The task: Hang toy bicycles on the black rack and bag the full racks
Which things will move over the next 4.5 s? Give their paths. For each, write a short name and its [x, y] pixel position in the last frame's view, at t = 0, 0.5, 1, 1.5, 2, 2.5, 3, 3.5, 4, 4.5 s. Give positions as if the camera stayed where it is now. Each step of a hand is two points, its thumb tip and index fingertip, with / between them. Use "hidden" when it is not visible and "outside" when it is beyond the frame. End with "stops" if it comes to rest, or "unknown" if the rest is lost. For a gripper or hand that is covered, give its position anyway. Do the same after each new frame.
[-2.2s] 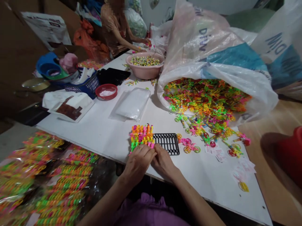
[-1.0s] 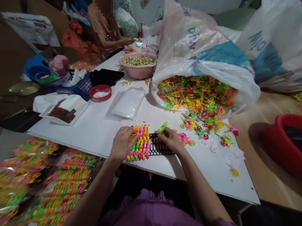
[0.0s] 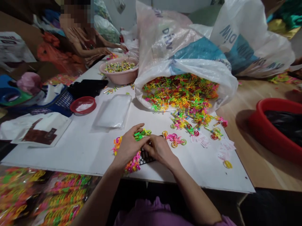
black plastic rack: [141, 153] [141, 156] [143, 153] [143, 152] [144, 151] [139, 148] stops
green toy bicycle: [142, 134] [148, 133] [140, 143] [137, 138] [135, 134] [135, 134] [135, 134] [135, 134] [135, 134] hidden
yellow toy bicycle: hidden hidden hidden hidden hidden [150, 127] [144, 148] [139, 152] [135, 151] hidden
left hand: [148, 137]/[142, 124] [144, 138]/[138, 122] [139, 145]/[142, 139] [139, 146]/[142, 144] [138, 145]/[143, 142] [135, 138]/[137, 138] [133, 138]/[136, 135] [138, 158]/[142, 153] [132, 148]/[132, 140] [130, 139]/[131, 139]
right hand: [144, 145]/[145, 145] [144, 144]/[146, 145] [142, 146]/[140, 145] [142, 148]/[139, 145] [166, 105]/[163, 106] [152, 132]/[152, 131] [143, 155]/[142, 155] [142, 156]/[139, 156] [141, 156]/[140, 157] [135, 139]/[133, 137]

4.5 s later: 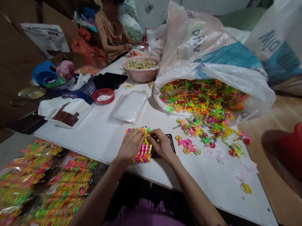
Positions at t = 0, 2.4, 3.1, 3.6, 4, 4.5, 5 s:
orange toy bicycle with red wheel: hidden [169, 125] [168, 125] [160, 136] [154, 135] [155, 133] [154, 136]
right hand: [149, 137]/[147, 135] [172, 127]/[176, 127] [169, 129]/[170, 130] [155, 139]/[154, 139] [153, 140]/[151, 139] [154, 140]/[152, 138] [155, 141]/[153, 138]

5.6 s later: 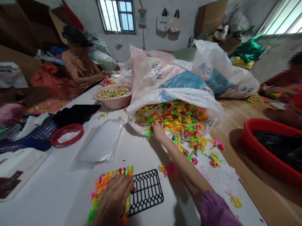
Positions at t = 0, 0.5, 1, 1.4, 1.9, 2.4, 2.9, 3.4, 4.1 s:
black plastic rack: [131, 195] [123, 193] [123, 191] [124, 195] stops
orange toy bicycle: hidden [147, 159] [150, 156] [162, 199] [155, 209] [156, 216] outside [161, 205] [148, 165]
green toy bicycle with yellow wheels: [148, 133] [148, 153] [147, 150] [153, 158] [153, 158] [153, 158] [153, 162] [156, 161] [189, 171]
left hand: [129, 183]/[133, 179] [126, 183]/[127, 180] [125, 181]/[126, 179] [127, 189]/[129, 181] [170, 212]/[167, 207] [163, 212]/[162, 213] outside/[153, 218] [169, 212]/[162, 196] [153, 163]/[149, 161]
right hand: [152, 130]/[151, 129] [154, 156]/[156, 155] [154, 152]/[155, 152] [168, 211]/[168, 208] outside [177, 203]/[174, 198] [153, 164]/[153, 163] [163, 162]/[161, 157] [194, 167]/[193, 164]

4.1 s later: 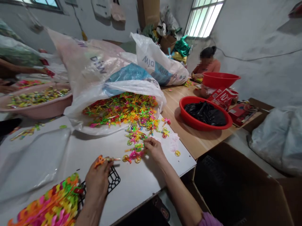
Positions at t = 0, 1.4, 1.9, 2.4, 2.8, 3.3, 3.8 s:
black plastic rack: [81, 196] [65, 219] [73, 216] [67, 224] [70, 219] [65, 220] [76, 207]
orange toy bicycle: [102, 162] [66, 174] stops
green toy bicycle with yellow wheels: [138, 148] [110, 169] [89, 211] [100, 184] [94, 184] [89, 216] [86, 210]
left hand: [106, 158]/[103, 157] [30, 224]/[38, 206] outside [61, 208]/[68, 199] [60, 208]/[69, 198] outside/[65, 224] outside/[82, 222]
right hand: [143, 143]/[143, 142] [103, 184]/[102, 183] [85, 225]/[83, 225] [84, 202]/[87, 199] [71, 205]/[74, 206] [87, 224]/outside [89, 219]/[88, 220]

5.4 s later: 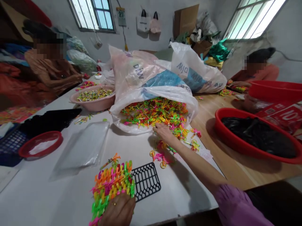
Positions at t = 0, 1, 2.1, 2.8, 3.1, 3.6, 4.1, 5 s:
black plastic rack: hidden [123, 189] [132, 186] [130, 191] [128, 190] [131, 190] [131, 189] [129, 185]
orange and yellow toy bicycle: hidden [136, 164] [132, 168] [131, 171] [131, 168] [133, 171] hidden hidden
yellow toy bicycle: hidden hidden hidden hidden hidden hidden [172, 138] [138, 188]
right hand: [156, 133]/[153, 133] [133, 174]/[131, 172] [166, 149]/[166, 146] [138, 173]/[137, 169] [133, 177]/[132, 175] [171, 145]/[172, 144] [168, 144]/[169, 143] [141, 196]/[137, 193]

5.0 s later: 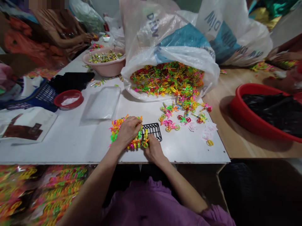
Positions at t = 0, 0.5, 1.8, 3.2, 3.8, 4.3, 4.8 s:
black plastic rack: [139, 134] [139, 132] [137, 138] stops
yellow toy bicycle: [145, 139] [144, 133] [140, 139] hidden hidden hidden hidden
left hand: [142, 123]/[143, 123] [145, 142]/[147, 139] [139, 148]/[143, 146] [137, 129]/[138, 128] [136, 130]/[137, 125] [142, 128]/[142, 129] [142, 129]/[145, 128]
right hand: [148, 145]/[145, 142] [145, 143]/[143, 141] [156, 109]/[153, 108] [141, 132]/[141, 132] [155, 121]/[157, 118] [156, 113]/[157, 114] [147, 131]/[149, 131]

